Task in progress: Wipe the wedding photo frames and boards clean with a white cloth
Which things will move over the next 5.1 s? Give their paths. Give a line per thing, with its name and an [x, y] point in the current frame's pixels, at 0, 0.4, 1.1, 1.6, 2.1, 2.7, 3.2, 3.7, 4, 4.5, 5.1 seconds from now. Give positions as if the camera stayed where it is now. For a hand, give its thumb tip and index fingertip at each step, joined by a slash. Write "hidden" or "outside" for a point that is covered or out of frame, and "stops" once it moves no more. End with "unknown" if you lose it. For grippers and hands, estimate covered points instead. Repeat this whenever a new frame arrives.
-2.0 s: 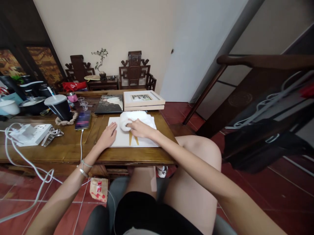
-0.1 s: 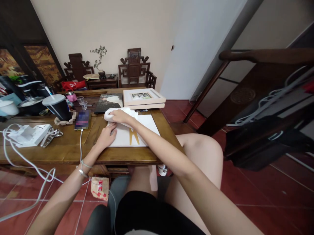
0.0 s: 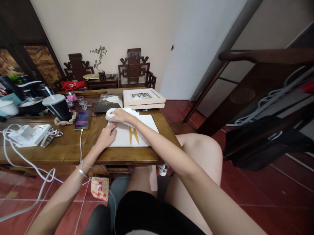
white fluffy cloth: [121, 114] [148, 119] [145, 114] [155, 139] [142, 119] [137, 129] [133, 127] [134, 119] [123, 127] [130, 114] [144, 113]
left hand: [117, 130]/[119, 124] [116, 130]/[119, 125] [117, 130]/[120, 125] [117, 130]/[120, 125] [117, 130]/[119, 125] [117, 130]/[119, 125] [115, 130]/[120, 124] [112, 124]/[115, 119] [102, 118]/[107, 114] [117, 129]/[119, 125] [117, 130]/[120, 126]
right hand: [115, 117]/[113, 120] [153, 130]/[146, 131] [148, 118]/[142, 119] [169, 144]/[162, 148] [136, 130]/[129, 128] [138, 137]/[131, 140] [130, 144]/[125, 143] [126, 126]/[121, 126] [117, 144]/[114, 143] [126, 117]/[123, 120] [145, 116]/[140, 115]

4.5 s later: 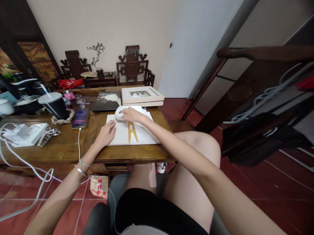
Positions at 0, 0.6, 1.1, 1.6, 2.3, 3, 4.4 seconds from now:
white fluffy cloth: [129, 112] [143, 111] [148, 126] [146, 122] [143, 118] [135, 126] hidden
right hand: [124, 115]/[121, 118] [144, 114]/[139, 113] [157, 128]/[153, 133] unknown

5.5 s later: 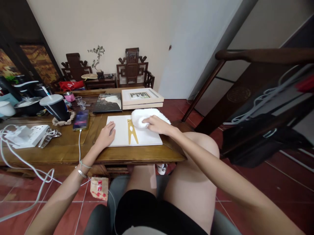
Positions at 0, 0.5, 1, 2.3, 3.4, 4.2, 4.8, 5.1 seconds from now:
white fluffy cloth: [147, 119] [149, 122] [143, 132] [126, 113] [154, 131] [171, 128] [166, 118] [147, 126]
white couple photo board with gold stand: [132, 131] [132, 130] [131, 130] [132, 131] [129, 129] [144, 109] [121, 124] [105, 100]
left hand: [115, 129]/[117, 125] [115, 130]/[117, 125] [115, 130]/[117, 125] [114, 129]/[116, 125] [110, 124]/[111, 122] [114, 134]/[107, 126] [97, 134]/[94, 126] [91, 110]/[90, 105]
right hand: [151, 128]/[143, 130] [147, 124]/[139, 126] [140, 147]/[132, 148] [122, 119]/[119, 122] [158, 141]/[158, 145] [157, 117]/[156, 116] [160, 118]/[162, 122] [141, 139]/[145, 138]

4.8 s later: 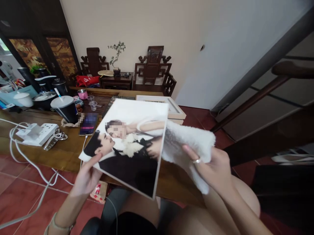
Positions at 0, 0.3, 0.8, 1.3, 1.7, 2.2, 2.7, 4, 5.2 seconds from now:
white fluffy cloth: [188, 149] [161, 154] [165, 157] [165, 157] [165, 157] [165, 157] [165, 157] [165, 157] hidden
white couple photo board with gold stand: [130, 142] [117, 111] [115, 95] [118, 90] [123, 85] [120, 84] [113, 100] [120, 108] [120, 107]
black bride photo board: [118, 111] [118, 111] [118, 111] [118, 111] [118, 106] [108, 112] [112, 167] hidden [115, 157]
left hand: [101, 152]/[100, 139] [99, 121]/[98, 116] [109, 95]/[108, 94] [115, 117]/[113, 116] [115, 111]/[114, 110] [97, 123]/[95, 118] [94, 190]/[83, 178] unknown
right hand: [181, 150]/[182, 155] [151, 172]/[156, 170] [130, 105]/[118, 97] [137, 101]/[124, 90] [142, 98]/[128, 85] [141, 97]/[125, 83] [127, 106]/[116, 100] [124, 120]/[119, 113] unknown

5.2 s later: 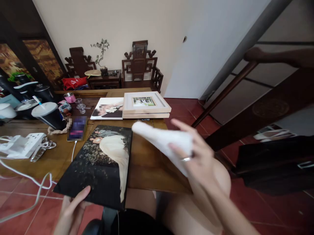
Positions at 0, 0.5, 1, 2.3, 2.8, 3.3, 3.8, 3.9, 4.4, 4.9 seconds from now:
white fluffy cloth: hidden [215, 147] [172, 135] [151, 124] [155, 141] [157, 140] [152, 130] [150, 123] [160, 158] [150, 125]
black bride photo board: [102, 161] [128, 159] [134, 144] [134, 142] stops
left hand: [92, 185]/[82, 171] [101, 149]/[102, 151] [112, 141]/[109, 136] [114, 140]/[113, 130] [115, 140]/[113, 131] [113, 138]/[112, 130] stops

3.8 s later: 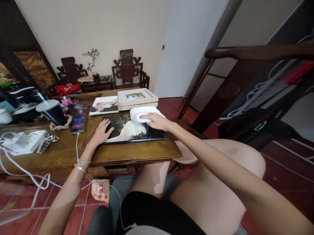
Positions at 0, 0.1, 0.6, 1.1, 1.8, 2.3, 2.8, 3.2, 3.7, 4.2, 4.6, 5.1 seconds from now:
white fluffy cloth: [145, 115] [143, 110] [153, 133] [143, 112] [143, 115] [151, 129] [142, 115] [148, 128] [135, 114] [140, 136] [129, 114] [136, 136]
right hand: [150, 122]/[140, 121] [147, 118]/[137, 117] [167, 146]/[151, 147] [148, 121]/[139, 119] [152, 123]/[143, 124] [164, 143]/[151, 142] [148, 122]/[139, 123] [157, 141]/[142, 141] [140, 121]/[130, 121] [151, 149]/[135, 148] [133, 120]/[123, 119] [143, 148]/[128, 147]

